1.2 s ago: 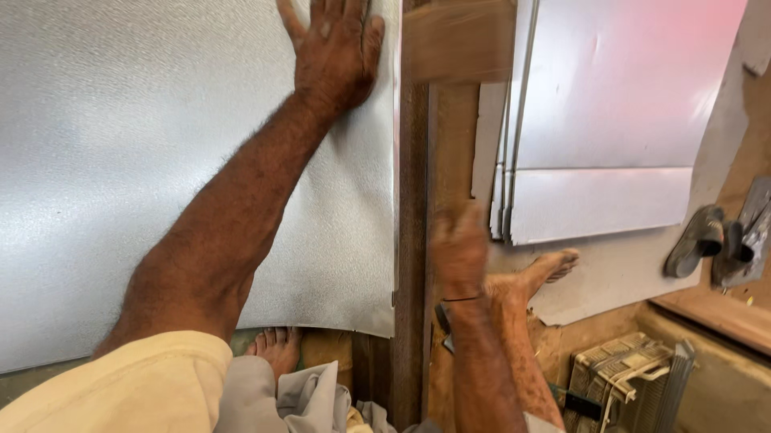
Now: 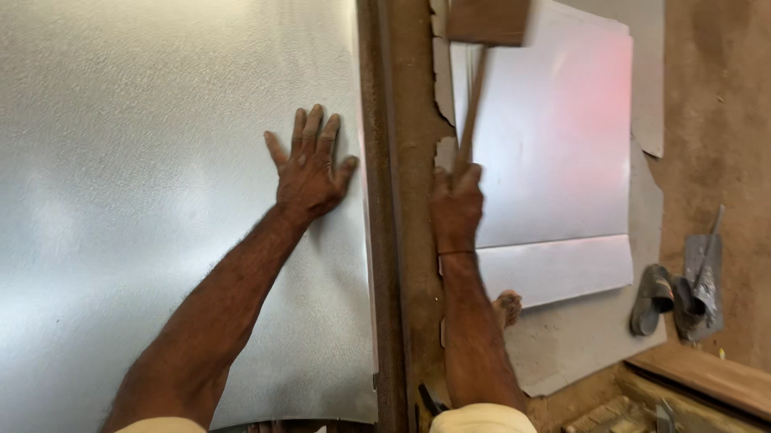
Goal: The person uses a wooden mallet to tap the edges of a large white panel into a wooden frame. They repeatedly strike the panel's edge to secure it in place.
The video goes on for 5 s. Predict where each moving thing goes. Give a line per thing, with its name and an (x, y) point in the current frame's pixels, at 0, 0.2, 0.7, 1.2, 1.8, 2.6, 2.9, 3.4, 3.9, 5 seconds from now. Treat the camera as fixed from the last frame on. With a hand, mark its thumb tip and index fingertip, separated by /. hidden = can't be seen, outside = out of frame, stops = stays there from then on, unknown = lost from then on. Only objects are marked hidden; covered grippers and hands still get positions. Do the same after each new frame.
wooden mallet: (484, 51) (601, 108) (616, 69) outside outside outside outside outside outside (445, 87)
left hand: (355, 163)/(331, 120) (370, 164)/(313, 106) (371, 156)/(312, 85) (369, 153)/(314, 76) (354, 87)/(277, 32) (355, 89)/(284, 30) (358, 83)/(287, 29) (359, 86)/(286, 32) (362, 73)/(285, 27) (323, 66)/(307, 46)
right hand: (439, 172)/(457, 175) (474, 181)/(488, 187) (452, 145)/(464, 146) (437, 89)/(449, 94) (420, 58)/(432, 62) (403, 2)/(418, 7) outside outside (425, 1)/(428, 17) (421, 175)/(426, 185)

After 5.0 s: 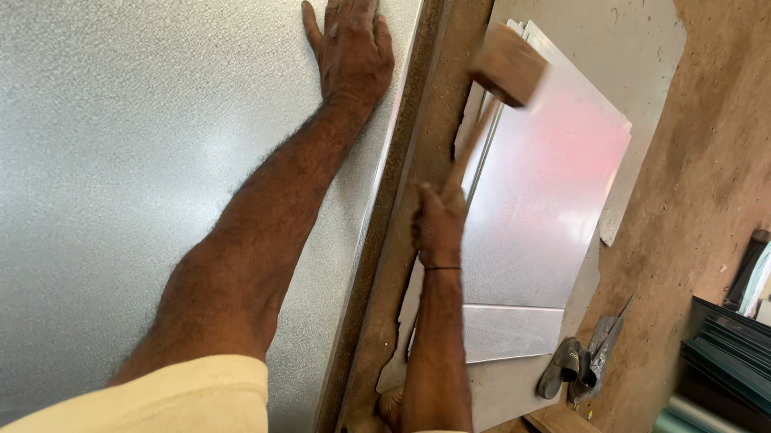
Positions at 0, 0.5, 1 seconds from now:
wooden mallet: (495, 102) (541, 201) (611, 282)
right hand: (433, 179)/(433, 191) (440, 225)/(439, 236) (494, 283)/(490, 292)

